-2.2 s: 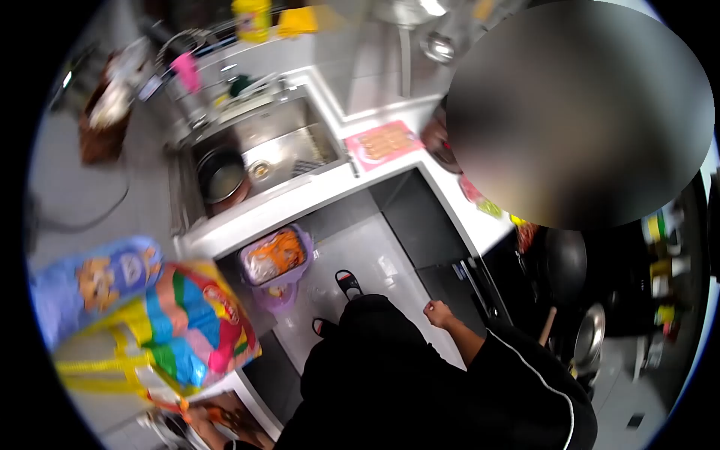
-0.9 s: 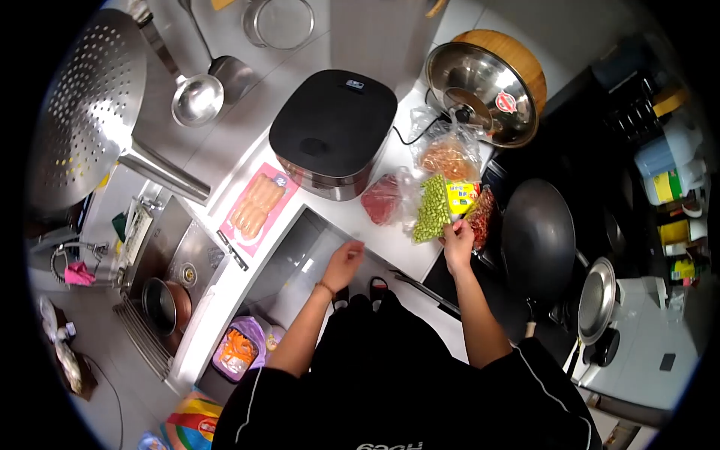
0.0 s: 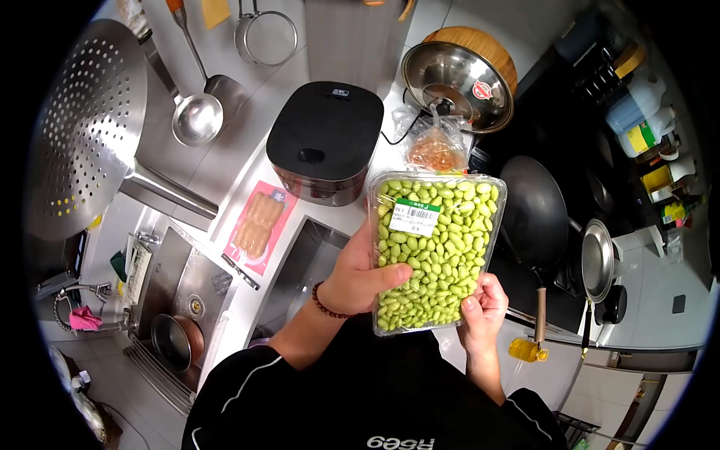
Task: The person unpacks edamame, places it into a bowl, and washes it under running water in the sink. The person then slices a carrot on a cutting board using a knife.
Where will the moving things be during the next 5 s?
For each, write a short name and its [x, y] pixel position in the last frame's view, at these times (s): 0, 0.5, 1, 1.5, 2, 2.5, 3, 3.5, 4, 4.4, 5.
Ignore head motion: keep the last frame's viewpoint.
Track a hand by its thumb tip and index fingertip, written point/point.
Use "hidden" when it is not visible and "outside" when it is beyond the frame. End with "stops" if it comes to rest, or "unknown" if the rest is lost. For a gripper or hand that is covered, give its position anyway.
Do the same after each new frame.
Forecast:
clear plastic edamame tray: [433, 252] [415, 273] [395, 274] [385, 270] [391, 268] [360, 234] [415, 269] [420, 237] [393, 245] [386, 249] [424, 261]
green edamame beans: [433, 252] [415, 275] [395, 277] [385, 272] [391, 270] [362, 236] [417, 270] [420, 237] [393, 243] [388, 247] [423, 263]
left hand: [409, 272]/[408, 201] [397, 282]/[400, 202] [372, 274]/[381, 204] [359, 233]/[378, 198] [367, 243]/[382, 199] [337, 249]/[345, 190] [344, 297]/[386, 237] [358, 293]/[381, 231] [372, 278]/[374, 227] [373, 245]/[376, 229] [420, 257]/[430, 238]
right hand: [464, 298]/[466, 274] [448, 258]/[469, 226] [443, 251]/[447, 245] [430, 266]/[434, 260] [441, 263]/[444, 261] [445, 247]/[467, 205] [457, 204]/[470, 182] [440, 254]/[469, 209] [425, 236]/[428, 229] [411, 247]/[411, 248] [434, 244]/[433, 247]

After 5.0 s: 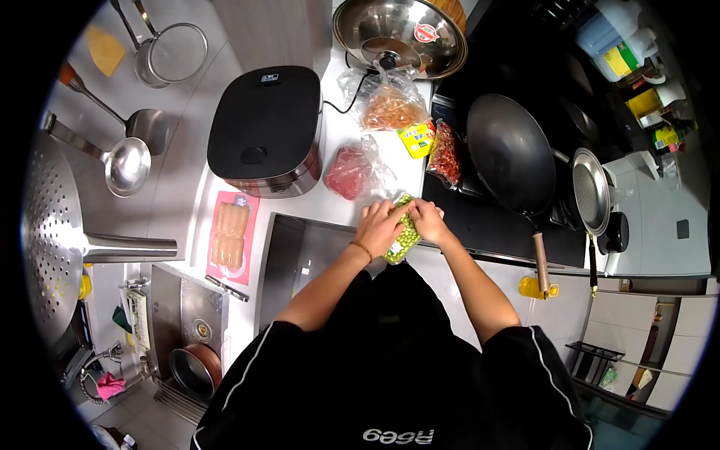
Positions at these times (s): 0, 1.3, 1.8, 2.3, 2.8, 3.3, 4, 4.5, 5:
clear plastic edamame tray: [402, 229] [402, 221] [402, 216] [393, 206] [396, 207] [400, 199] [400, 204] [402, 203] hidden
green edamame beans: [402, 232] [405, 223] [404, 214] [396, 206] [397, 204] [404, 196] [401, 204] [402, 202] hidden
left hand: [397, 225]/[403, 203] [402, 211]/[399, 209] [405, 216]/[401, 215] [396, 226]/[392, 224] [375, 230]/[384, 207] [377, 228]/[382, 213] [372, 225]/[376, 219] [376, 222]/[378, 214] [413, 317]/[423, 313]
right hand: [411, 207]/[410, 209] [410, 208]/[409, 207] [416, 197]/[416, 190] [422, 187]/[424, 184] [399, 221]/[391, 217] [389, 226]/[389, 220] [399, 248]/[399, 243] [438, 267]/[438, 265] [492, 265]/[489, 263]

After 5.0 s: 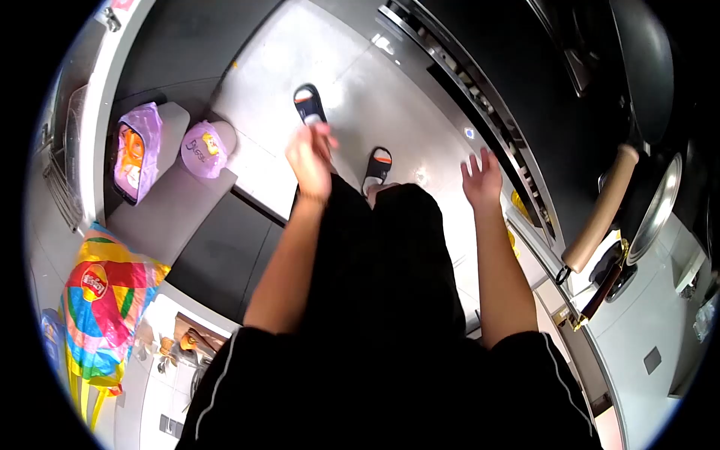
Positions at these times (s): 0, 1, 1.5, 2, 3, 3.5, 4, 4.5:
clear glass bowl: hidden [469, 139] [469, 139] [478, 135] [483, 215] [291, 274] [248, 306] [168, 104]
black dish rack drawer: [472, 129] [426, 166] [425, 168] [431, 170] [431, 170] [441, 181] [484, 149] [509, 160]
left hand: [298, 122]/[325, 129] [324, 225]/[332, 215] [329, 228]/[333, 219] [423, 175]/[428, 162] [450, 214]/[447, 179] [287, 305]/[254, 257] [258, 345]/[224, 305] [156, 165]/[136, 110]
right hand: [490, 153]/[487, 149] [460, 179]/[447, 167] [452, 184]/[438, 179] [453, 145]/[490, 139] [488, 234]/[494, 214] [458, 203]/[460, 189] [481, 175]/[487, 160] [415, 13]/[404, 25]

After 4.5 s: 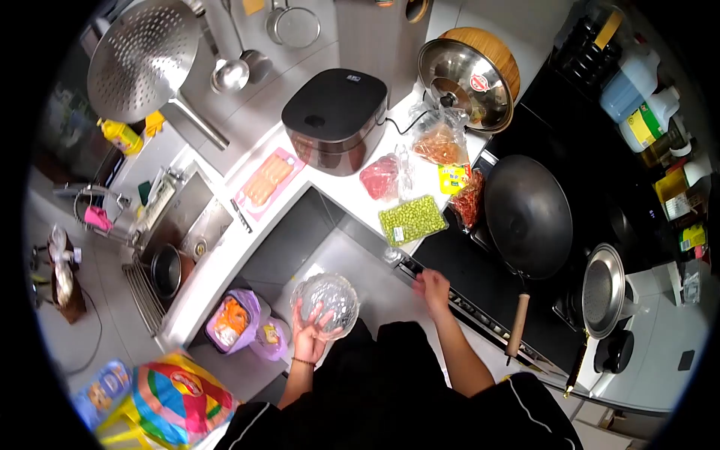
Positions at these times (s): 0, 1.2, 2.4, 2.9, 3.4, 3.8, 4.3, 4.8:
clear plastic edamame tray: [412, 220] [441, 246] [419, 189] stops
green edamame beans: [412, 220] [442, 243] [420, 182] [421, 184] [422, 178] [421, 176] [417, 180] [417, 181]
clear glass bowl: [325, 306] [413, 211] [406, 198] stops
left hand: [318, 331]/[300, 301] [394, 207]/[394, 203] [419, 186]/[417, 175] [417, 182]/[415, 175] [419, 181]/[416, 172] [410, 194]/[410, 175] [405, 192]/[406, 170] [398, 193]/[406, 171]
right hand: [425, 273]/[421, 277] [458, 257]/[461, 258] [432, 215]/[439, 210] [439, 223]/[436, 222] [436, 217]/[433, 215] [440, 213]/[439, 213] stops

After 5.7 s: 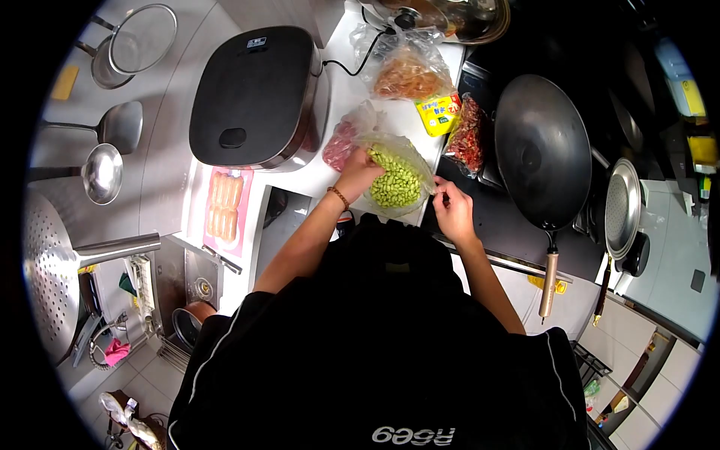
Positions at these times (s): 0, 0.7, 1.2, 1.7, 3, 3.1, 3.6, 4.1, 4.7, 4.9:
clear plastic edamame tray: [397, 166] [396, 174] [404, 172] [406, 170] [387, 204] [387, 203] [387, 206] [387, 202] [416, 140] [439, 131]
left hand: [382, 168]/[383, 146] [380, 170]/[392, 150] [378, 166]/[385, 139] [374, 169]/[384, 163] [370, 192]/[377, 188] [372, 194]/[377, 188] [377, 193]/[378, 184] [374, 188]/[380, 183] [357, 154]/[366, 139] [341, 147]/[351, 138]
right hand: [438, 190]/[440, 190] [429, 206]/[432, 208] [438, 198]/[436, 190] [436, 199]/[435, 180] [431, 192]/[421, 180] [432, 194]/[422, 184] [430, 192]/[424, 184] [428, 187]/[425, 177] [432, 182]/[432, 172] [438, 176]/[433, 173]

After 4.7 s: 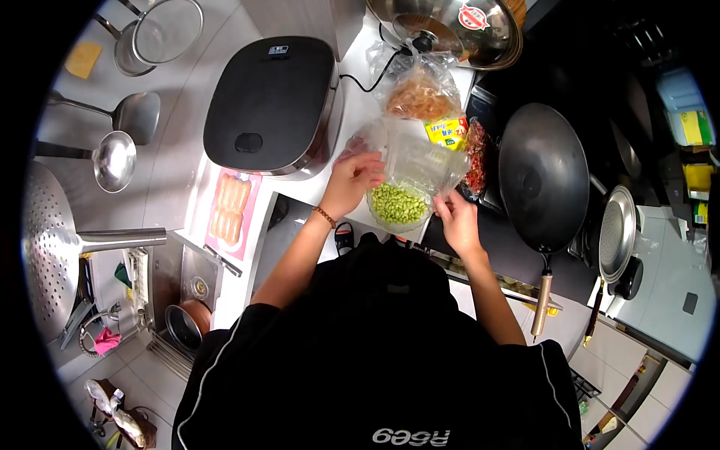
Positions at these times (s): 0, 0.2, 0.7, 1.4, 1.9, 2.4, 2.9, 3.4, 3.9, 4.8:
clear plastic edamame tray: [425, 161] [447, 153] [427, 164] [320, 307] [267, 377] [312, 378] hidden hidden hidden hidden
green edamame beans: [397, 202] [397, 202] [397, 202] [397, 202] [397, 202] [397, 202] [397, 202] [397, 202] [401, 212] [197, 339]
clear glass bowl: [399, 200] [399, 200] [399, 200] [399, 200] [399, 200] [399, 200] [399, 200] [399, 200] [402, 212] [192, 339]
left hand: [368, 170]/[378, 156] [355, 162]/[364, 154] [250, 234]/[278, 250] [322, 348]/[323, 326] [281, 388]/[275, 387] [317, 389]/[315, 386] [291, 371]/[305, 365] [334, 375]/[338, 371] [296, 348]/[300, 343] [168, 368]/[168, 356]
right hand: [436, 202]/[438, 192] [443, 196]/[438, 193] [438, 208]/[432, 199] [354, 323]/[351, 319] [343, 337]/[348, 333] [421, 329]/[425, 325] [445, 349]/[450, 344] [419, 300]/[420, 301] [426, 226]/[425, 214] [198, 334]/[192, 324]

